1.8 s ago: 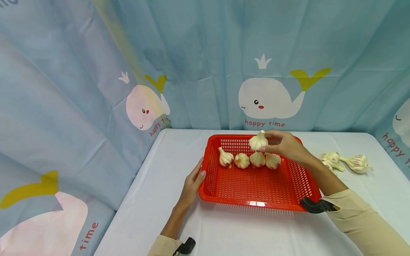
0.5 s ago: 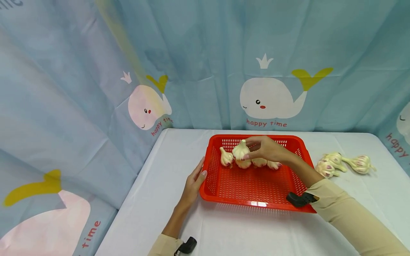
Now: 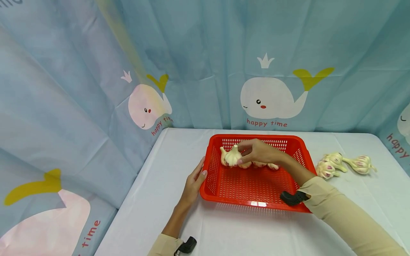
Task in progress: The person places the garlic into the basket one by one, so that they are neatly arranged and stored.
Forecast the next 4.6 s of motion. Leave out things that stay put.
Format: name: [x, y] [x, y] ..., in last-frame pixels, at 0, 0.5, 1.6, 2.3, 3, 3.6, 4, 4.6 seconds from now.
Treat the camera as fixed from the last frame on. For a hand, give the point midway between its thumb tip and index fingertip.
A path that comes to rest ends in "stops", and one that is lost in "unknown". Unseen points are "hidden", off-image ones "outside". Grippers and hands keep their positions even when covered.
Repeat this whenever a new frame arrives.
white garlic bulb: [233, 157] [229, 161] [225, 171] stops
right hand: [232, 157] [227, 162] [223, 170] [223, 172] [223, 172] [225, 164] [229, 156] [246, 150]

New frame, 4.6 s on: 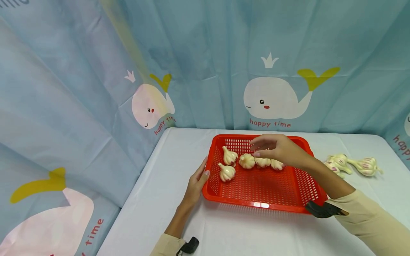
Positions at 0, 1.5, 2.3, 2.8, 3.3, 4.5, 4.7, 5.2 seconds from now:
white garlic bulb: [332, 168] [332, 168] [332, 168] [329, 170] [329, 170] [335, 169] [338, 167] [341, 160]
right hand: [249, 151] [318, 156] [332, 163] [330, 166] [325, 168] [333, 165] [334, 164] [339, 161]

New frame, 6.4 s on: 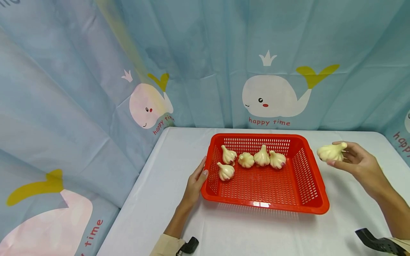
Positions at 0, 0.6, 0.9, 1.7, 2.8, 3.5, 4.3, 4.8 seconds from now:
white garlic bulb: [331, 152] [324, 145] [319, 139] [299, 130] [272, 129] [261, 138] [252, 148] [247, 157]
right hand: [329, 153] [325, 145] [321, 140] [301, 130] [271, 128] [261, 138] [252, 148] [247, 155]

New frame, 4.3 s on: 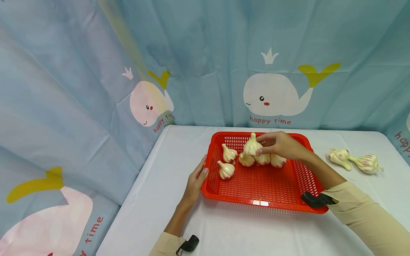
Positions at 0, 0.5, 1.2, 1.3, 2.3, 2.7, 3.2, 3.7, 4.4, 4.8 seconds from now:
white garlic bulb: [252, 146] [248, 155] [246, 164] [245, 166] [244, 172] stops
right hand: [253, 147] [248, 154] [246, 164] [245, 166] [242, 171] [242, 173] [241, 171] [242, 166] [251, 154] [265, 149]

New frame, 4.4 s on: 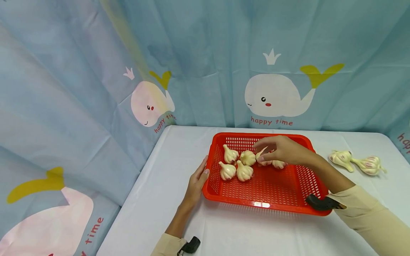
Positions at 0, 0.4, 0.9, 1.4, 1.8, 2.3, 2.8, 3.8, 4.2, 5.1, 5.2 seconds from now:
white garlic bulb: [341, 158] [341, 158] [341, 158] [341, 158] [341, 158] [341, 158] [341, 158] [342, 158] [345, 156] [345, 151] [346, 152]
right hand: [253, 155] [266, 150] [288, 146] [310, 145] [326, 144] [345, 147] [345, 150] [342, 156] [343, 156] [340, 150] [339, 150]

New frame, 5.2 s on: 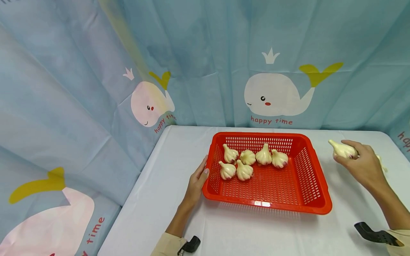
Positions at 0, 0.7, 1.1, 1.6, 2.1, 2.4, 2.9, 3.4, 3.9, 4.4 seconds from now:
white garlic bulb: [345, 150] [334, 147] [329, 141] [319, 134] [307, 129] [300, 128] [287, 127] [276, 132] [268, 141] [265, 148]
right hand: [339, 149] [334, 145] [328, 141] [321, 134] [307, 129] [300, 128] [285, 127] [274, 131] [264, 141] [262, 150]

